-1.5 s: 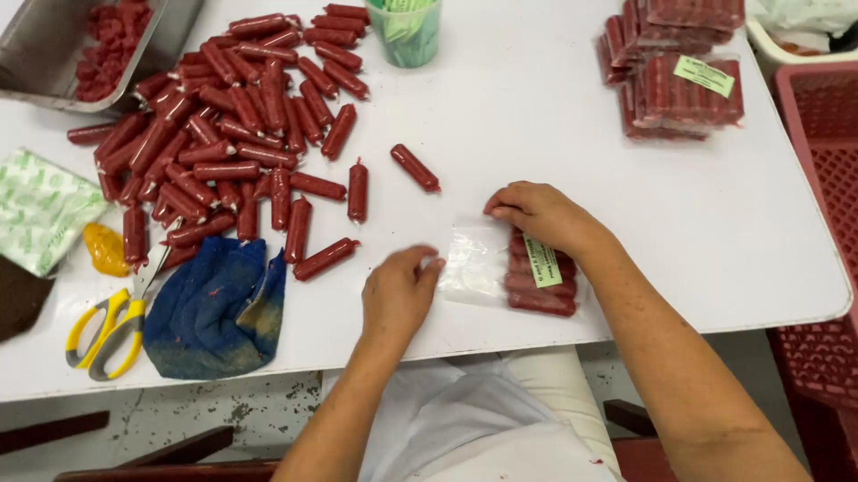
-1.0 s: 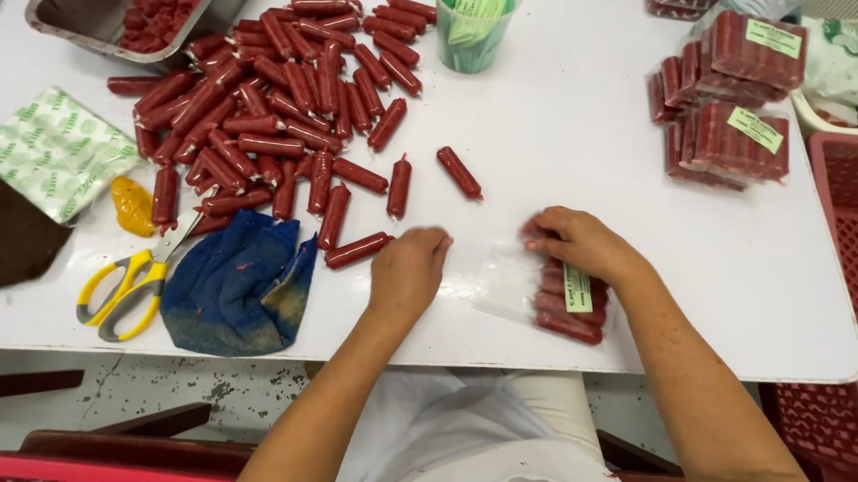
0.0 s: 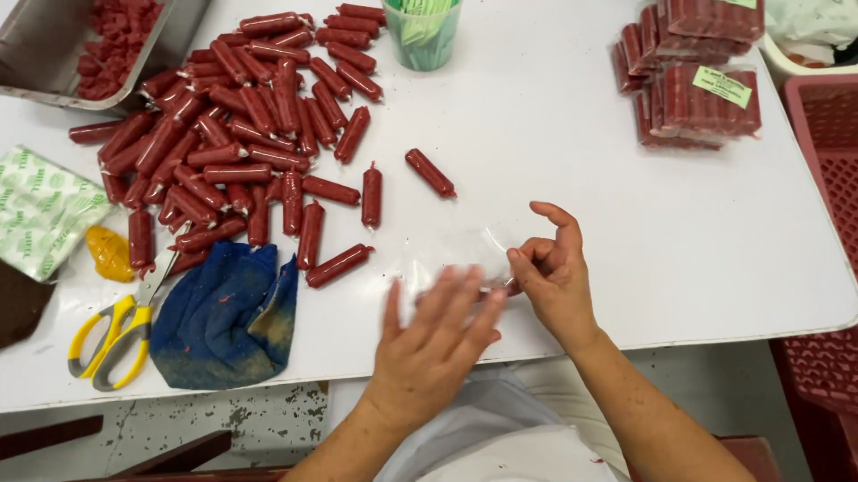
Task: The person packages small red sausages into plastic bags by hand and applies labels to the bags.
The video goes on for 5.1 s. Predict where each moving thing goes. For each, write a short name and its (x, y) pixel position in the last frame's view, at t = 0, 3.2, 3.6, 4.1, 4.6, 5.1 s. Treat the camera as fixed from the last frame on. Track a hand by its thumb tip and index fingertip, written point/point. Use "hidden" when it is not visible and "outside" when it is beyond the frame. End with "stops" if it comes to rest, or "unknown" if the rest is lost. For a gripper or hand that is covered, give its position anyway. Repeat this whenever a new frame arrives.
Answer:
labelled bag of red sausages: (483, 274) hidden (689, 102) stops
clear plastic bag: hidden hidden (499, 303) (547, 283) (530, 251) (538, 249)
small red sausage: (371, 195) (371, 195) (371, 195) (371, 195) (371, 195) (401, 234)
left hand: (501, 330)/(502, 290) (91, 221)/(111, 228) (412, 322)/(441, 274) (501, 287)/(477, 264) (424, 256)/(421, 232) (409, 244)/(399, 216)

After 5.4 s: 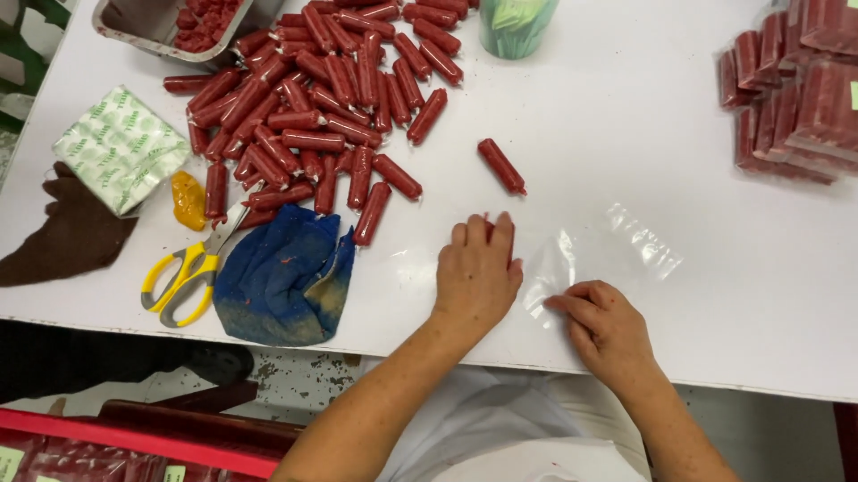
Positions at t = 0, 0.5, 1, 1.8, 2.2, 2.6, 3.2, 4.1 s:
clear plastic bag: (601, 261) (606, 257) (610, 258) (610, 255) (615, 252) (605, 254) (614, 270) (573, 259)
small red sausage: (507, 238) (492, 239) (491, 221) (497, 223) (489, 235) (481, 246) (557, 345) (521, 301)
small red sausage: (485, 230) (468, 239) (476, 218) (484, 208) hidden hidden hidden hidden
small red sausage: (501, 166) (509, 178) (504, 237) (520, 249) (540, 207) (470, 218) (577, 329) (538, 252)
small red sausage: (371, 213) (371, 213) (371, 213) (466, 220) hidden hidden hidden hidden
left hand: (518, 263)/(499, 218) (505, 169)/(524, 162) (502, 230)/(489, 229) (488, 247)/(483, 206) (530, 249)/(537, 211) (477, 276)/(492, 229) (533, 359)/(580, 315) (531, 340)/(536, 246)
right hand: (567, 314)/(554, 304) (584, 312)/(556, 302) (571, 316)/(557, 300) (569, 328)/(553, 313) (583, 327)/(562, 311) (572, 335)/(554, 295) (601, 350)/(564, 283) (547, 329)/(519, 265)

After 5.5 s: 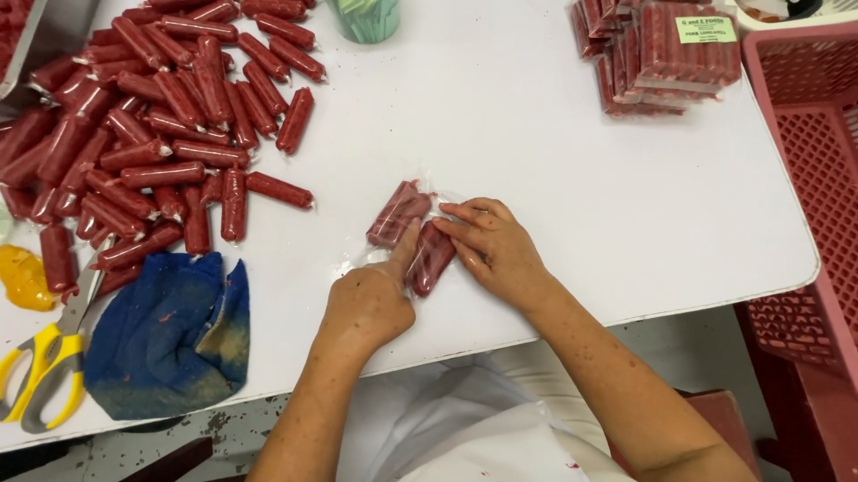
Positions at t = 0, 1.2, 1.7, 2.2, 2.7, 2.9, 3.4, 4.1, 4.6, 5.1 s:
clear plastic bag: (409, 238) (403, 255) (407, 256) (435, 232) (447, 241) (444, 260) (434, 275) (457, 267) (488, 268) (480, 267)
small red sausage: (233, 204) (260, 218) (351, 312) (441, 229) hidden hidden hidden hidden hidden hidden
left hand: (396, 306)/(409, 236) (260, 246)/(245, 229) (329, 333)/(321, 316) (433, 257)/(430, 242) (397, 279)/(389, 281) (434, 334)/(421, 335) (421, 328)/(415, 311) (477, 296)/(475, 264) (472, 274)/(483, 265) (449, 264)/(451, 240)
right hand: (456, 240)/(437, 223) (460, 254)/(432, 213) (459, 249)/(433, 204) (494, 207)/(476, 156) (447, 283)/(411, 250) (438, 309)/(408, 290) (488, 314)/(478, 296) (507, 328)/(500, 330) (498, 349)/(485, 339) (493, 280)/(502, 219)

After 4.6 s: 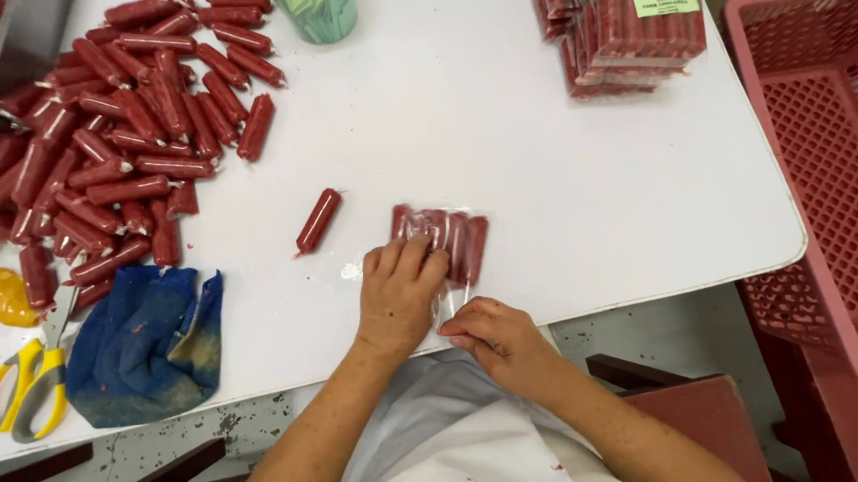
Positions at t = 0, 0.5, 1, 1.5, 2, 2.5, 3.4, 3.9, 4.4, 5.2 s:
clear plastic bag: (440, 261) (440, 261) (424, 257) (419, 265) (420, 267) (423, 268) (445, 252) (431, 256) (414, 242) (427, 233)
left hand: (426, 268)/(436, 259) (410, 258)/(409, 234) (386, 269)/(337, 234) (381, 274)/(314, 226) (333, 304)/(283, 246) (364, 300)/(384, 296) (432, 263)/(381, 223) (410, 264)/(352, 206) outside (366, 23)/(377, 12)
right hand: (450, 342)/(438, 332) (450, 273)/(461, 210) (439, 322)/(420, 222) (430, 325)/(438, 220) (440, 319)/(443, 221) (444, 319)/(444, 221) (466, 317)/(457, 200) (450, 326)/(430, 218) (449, 256)/(445, 191) (523, 197)/(493, 164)

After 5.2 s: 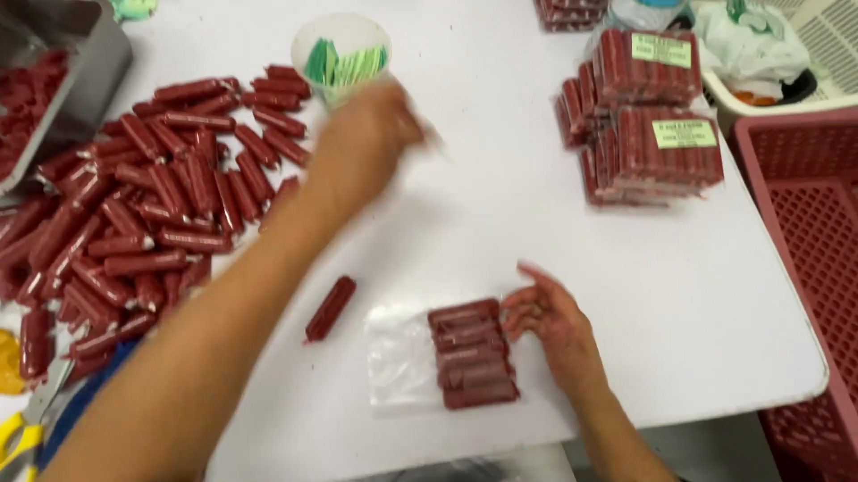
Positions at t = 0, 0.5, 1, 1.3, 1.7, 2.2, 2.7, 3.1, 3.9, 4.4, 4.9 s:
clear plastic bag: (449, 356) (449, 356) (449, 362) (461, 357) (454, 360) (451, 391) (464, 379) (488, 399) (677, 137) stops
light green paper label: (429, 138) (439, 394) (397, 357) (448, 356) (469, 349) (482, 391) hidden hidden (687, 121) stops
left hand: (405, 136)/(417, 127) (411, 390)/(406, 373) (386, 365)/(386, 362) (436, 361)/(434, 355) (395, 379)/(403, 367) (404, 463)/(382, 415) (437, 411)/(394, 357) (465, 430)/(485, 393) (448, 409)/(461, 379) (444, 412)/(463, 385) outside
right hand: (548, 322)/(517, 276) (450, 422)/(500, 318) (476, 426)/(482, 301) (478, 423)/(475, 308) (462, 327)/(448, 299) (461, 335)/(453, 342) (530, 363)/(536, 324) (490, 431)/(513, 340) (718, 98)/(835, 37) unknown

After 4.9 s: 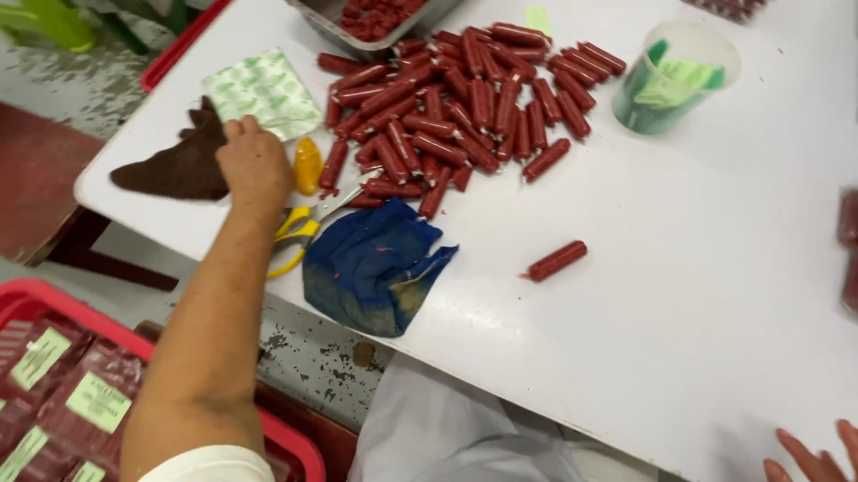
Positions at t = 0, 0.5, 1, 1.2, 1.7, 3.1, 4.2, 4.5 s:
clear plastic bag: hidden (427, 278) (710, 366) (713, 361) (648, 351) (668, 343) (730, 363) (734, 366)
small red sausage: (556, 260) (556, 260) (556, 260) (556, 260) (578, 253) (598, 335) stops
small red sausage: hidden hidden hidden hidden hidden (599, 213) (570, 316) (575, 317)
small red sausage: hidden hidden hidden hidden hidden (581, 196) (564, 295) (564, 301)
left hand: (269, 153)/(266, 143) (495, 343)/(494, 364) (687, 398)/(664, 397) (706, 391)/(671, 335) (583, 244)/(590, 198) (578, 252)/(589, 232) (566, 290)/(564, 260) (565, 332)/(567, 285)
right hand: (782, 476)/(772, 450) (574, 470)/(635, 365) (765, 355)/outside (708, 380)/(759, 333) (600, 404)/(621, 371) (645, 380)/(631, 369) (675, 411)/(671, 397) (693, 426)/(671, 405)

